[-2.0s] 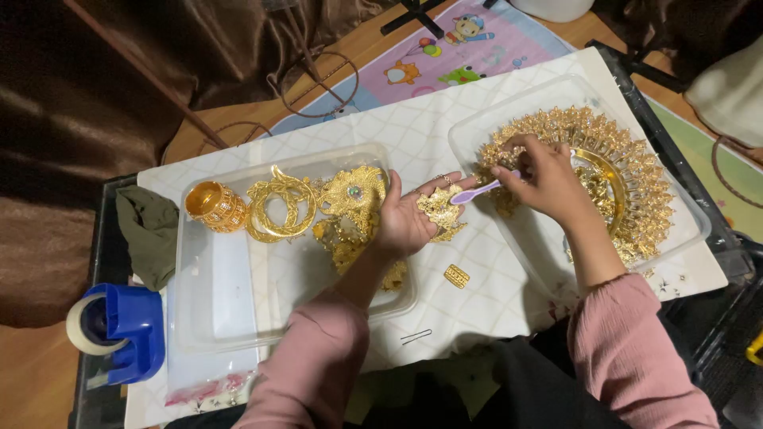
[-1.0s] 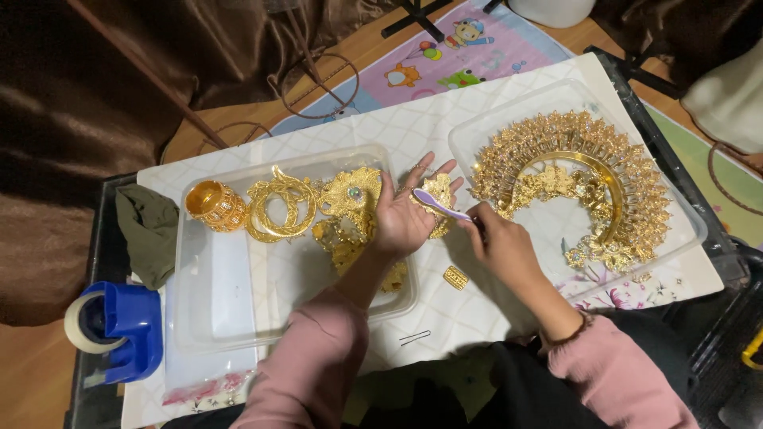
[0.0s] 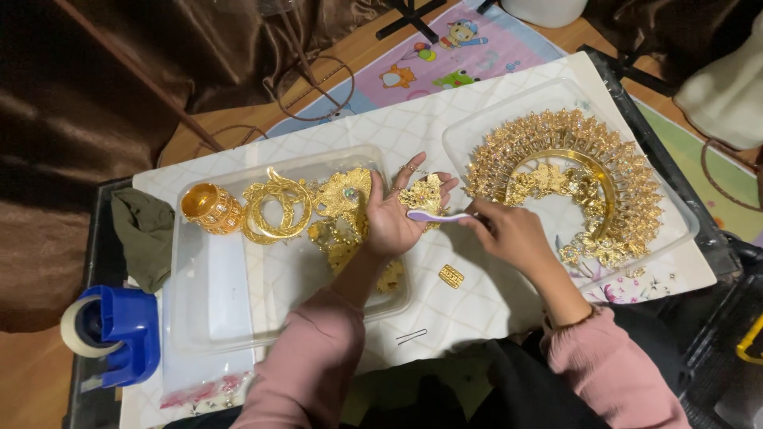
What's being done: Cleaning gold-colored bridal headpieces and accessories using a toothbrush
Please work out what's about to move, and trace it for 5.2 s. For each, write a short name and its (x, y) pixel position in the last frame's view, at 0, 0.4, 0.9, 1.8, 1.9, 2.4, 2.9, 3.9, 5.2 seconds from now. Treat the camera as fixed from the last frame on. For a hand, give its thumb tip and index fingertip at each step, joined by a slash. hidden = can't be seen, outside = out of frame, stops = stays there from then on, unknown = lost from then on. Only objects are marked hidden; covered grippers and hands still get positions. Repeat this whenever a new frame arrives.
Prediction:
purple and white toothbrush: (451, 219) (442, 208) (467, 219) (479, 201) (469, 210) (449, 232) (448, 224) (452, 216) (454, 205)
left hand: (368, 170)/(420, 152) (370, 169)/(422, 152) (374, 170)/(440, 164) (377, 169)/(441, 169) (375, 170)/(439, 169) (369, 171)/(427, 161) (369, 171)/(432, 167) (365, 174)/(425, 163) (374, 173)/(433, 165)
right hand: (466, 223)/(471, 218) (456, 217)/(460, 212) (484, 222)/(489, 221) (494, 210)/(495, 206) (483, 219)/(486, 215) (451, 233)/(451, 238) (455, 236)/(456, 241) (464, 230)/(466, 227) (464, 217)/(471, 217)

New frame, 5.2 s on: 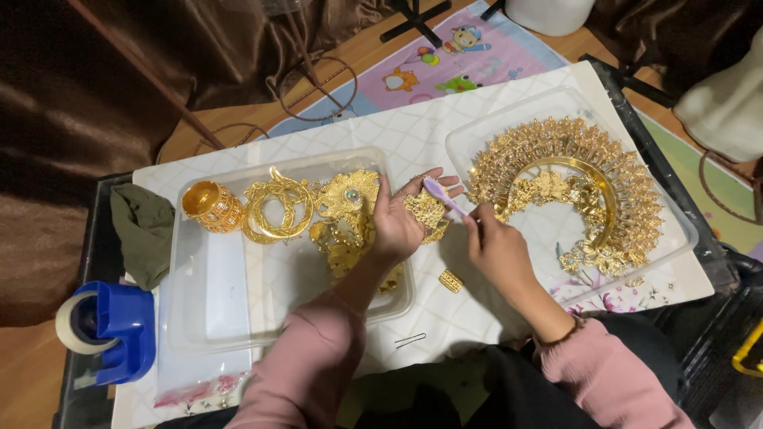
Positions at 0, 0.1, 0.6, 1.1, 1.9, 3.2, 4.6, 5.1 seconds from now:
purple and white toothbrush: (457, 209) (445, 223) (466, 223) (466, 198) (479, 214) (501, 214) (497, 217) (482, 229)
gold filigree ornament with chain: (426, 210) (423, 209) (420, 203) (437, 206) (437, 227) (446, 255) (449, 254) (446, 238)
left hand: (378, 175)/(437, 168) (375, 175)/(434, 168) (371, 173)/(429, 165) (394, 173)/(447, 171) (392, 156)/(461, 163) (419, 167)/(485, 179) (416, 167)/(490, 189) (406, 162)/(466, 155)
right hand: (467, 221)/(473, 221) (453, 233)/(461, 233) (482, 230)/(481, 222) (448, 209)/(455, 225) (457, 239)/(459, 248) (493, 191)/(509, 203) (493, 189)/(515, 208) (472, 217)/(457, 218)

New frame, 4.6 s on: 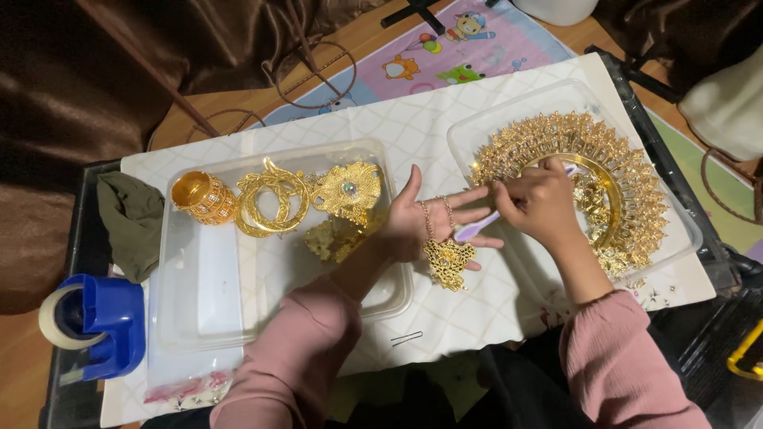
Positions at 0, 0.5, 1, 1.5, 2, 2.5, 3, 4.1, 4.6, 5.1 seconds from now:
purple and white toothbrush: (496, 216) (480, 229) (489, 226) (481, 227) (477, 230) (521, 193) (497, 203) (480, 206) (487, 222) (506, 238)
gold filigree ornament with chain: (446, 254) (443, 237) (458, 236) (447, 227) (442, 228) (443, 237) (440, 251) (451, 259) (455, 262) (447, 225)
left hand: (413, 162)/(490, 187) (403, 157)/(466, 151) (451, 185)/(471, 209) (435, 164)/(445, 182) (425, 160)/(461, 160) (427, 160)/(471, 161) (432, 170)/(484, 178) (432, 171)/(490, 200) (439, 173)/(496, 207) (393, 156)/(450, 149)
right hand: (492, 187)/(515, 207) (470, 216)/(455, 217) (482, 213)/(478, 220) (474, 212)/(468, 216) (467, 216)/(462, 221) (525, 181)/(518, 193) (498, 182)/(513, 199) (485, 176)/(501, 200) (482, 188)/(499, 205) (497, 225)/(495, 220)

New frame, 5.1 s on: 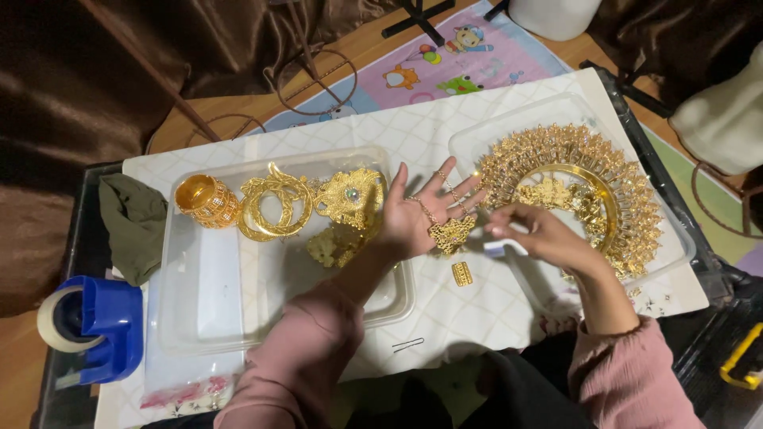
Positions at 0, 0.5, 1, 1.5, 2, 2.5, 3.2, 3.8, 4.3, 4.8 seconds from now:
purple and white toothbrush: (507, 245) (471, 266) (520, 270) (479, 277) (497, 224) (481, 223) (481, 209) (502, 211) (504, 219) (498, 204)
gold filigree ornament with chain: (449, 231) (446, 241) (469, 241) (452, 250) (441, 240) (445, 245) (450, 250) (444, 246) (446, 251) (446, 255)
left hand: (398, 162)/(453, 157) (399, 158)/(458, 168) (388, 146)/(454, 170) (377, 142)/(450, 152) (393, 148)/(464, 160) (422, 159)/(483, 190) (424, 162)/(486, 194) (414, 158)/(480, 173) (420, 161)/(487, 180) (426, 170)/(493, 194)
right hand: (498, 232)/(496, 228) (459, 247)/(461, 259) (489, 242)/(492, 257) (463, 265)/(477, 272) (498, 204)/(504, 217) (474, 195)/(493, 206) (482, 179)/(495, 196) (502, 183)/(519, 199) (505, 186)/(517, 200) (504, 178)/(516, 193)

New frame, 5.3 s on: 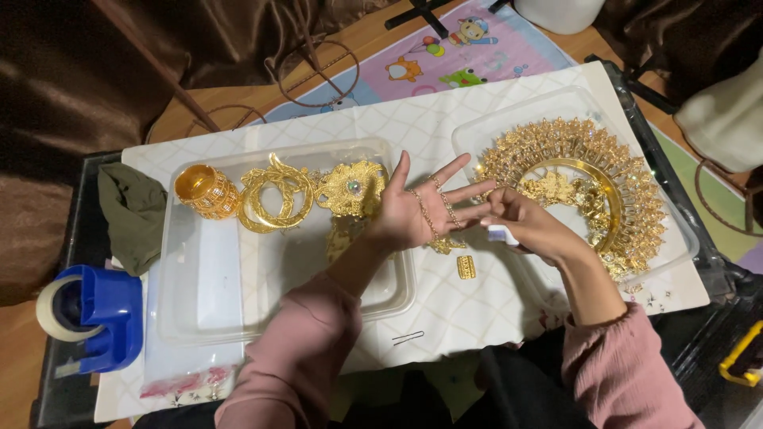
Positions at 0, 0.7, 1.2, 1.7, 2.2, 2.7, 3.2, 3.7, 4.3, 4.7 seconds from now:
purple and white toothbrush: (504, 235) (481, 266) (502, 274) (479, 289) (478, 280) (491, 236) (487, 212) (499, 233) (512, 195) (508, 256)
gold filigree ornament with chain: (440, 231) (447, 253) (456, 245) (442, 262) (431, 246) (435, 250) (444, 255) (442, 253) (446, 258) (431, 241)
left hand: (402, 149)/(469, 154) (393, 137)/(457, 162) (369, 132)/(439, 148) (363, 133)/(448, 134) (407, 147)/(467, 148) (416, 158)/(477, 166) (436, 166)/(492, 190) (421, 155)/(483, 166) (432, 163)/(496, 180) (379, 145)/(449, 134)
right hand: (485, 220)/(494, 212) (462, 249)/(450, 245) (471, 248)/(461, 241) (462, 270)/(452, 264) (469, 267)/(462, 255) (480, 205)/(506, 221) (491, 182)/(509, 207) (495, 201)/(513, 217) (518, 169)/(530, 201) (484, 234)/(457, 217)

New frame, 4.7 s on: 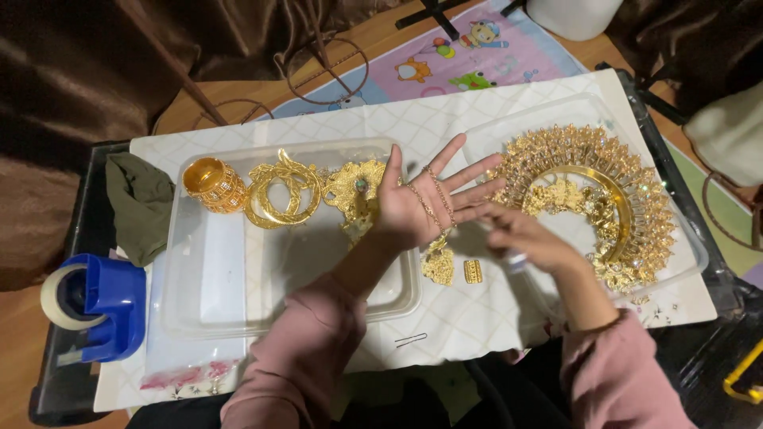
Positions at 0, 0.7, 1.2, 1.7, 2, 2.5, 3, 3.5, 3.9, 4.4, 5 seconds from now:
purple and white toothbrush: (516, 259) (501, 274) (583, 277) (596, 288) (569, 318) (529, 323) (519, 315) (497, 288) (496, 291) (545, 283) (504, 273)
gold filigree ornament with chain: (439, 241) (451, 234) (482, 220) (483, 210) (474, 207) (458, 214) (454, 205) (437, 202) (435, 204) (433, 210) (439, 216)
left hand: (390, 142)/(461, 134) (401, 147)/(461, 152) (478, 165)/(495, 213) (418, 151)/(440, 189) (410, 141)/(461, 177) (450, 191)/(454, 144) (437, 171)/(440, 124) (405, 142)/(425, 117) (407, 144)/(427, 124) (399, 139)/(426, 131) (426, 157)/(451, 148)
right hand: (493, 235)/(465, 218) (460, 244)/(451, 250) (531, 225)/(519, 229) (545, 233)/(532, 240) (510, 267)/(500, 270) (481, 277)/(473, 280) (484, 265)/(471, 270) (491, 237)/(466, 247) (502, 235)/(486, 255) (525, 243)/(521, 270) (508, 255)/(506, 275)

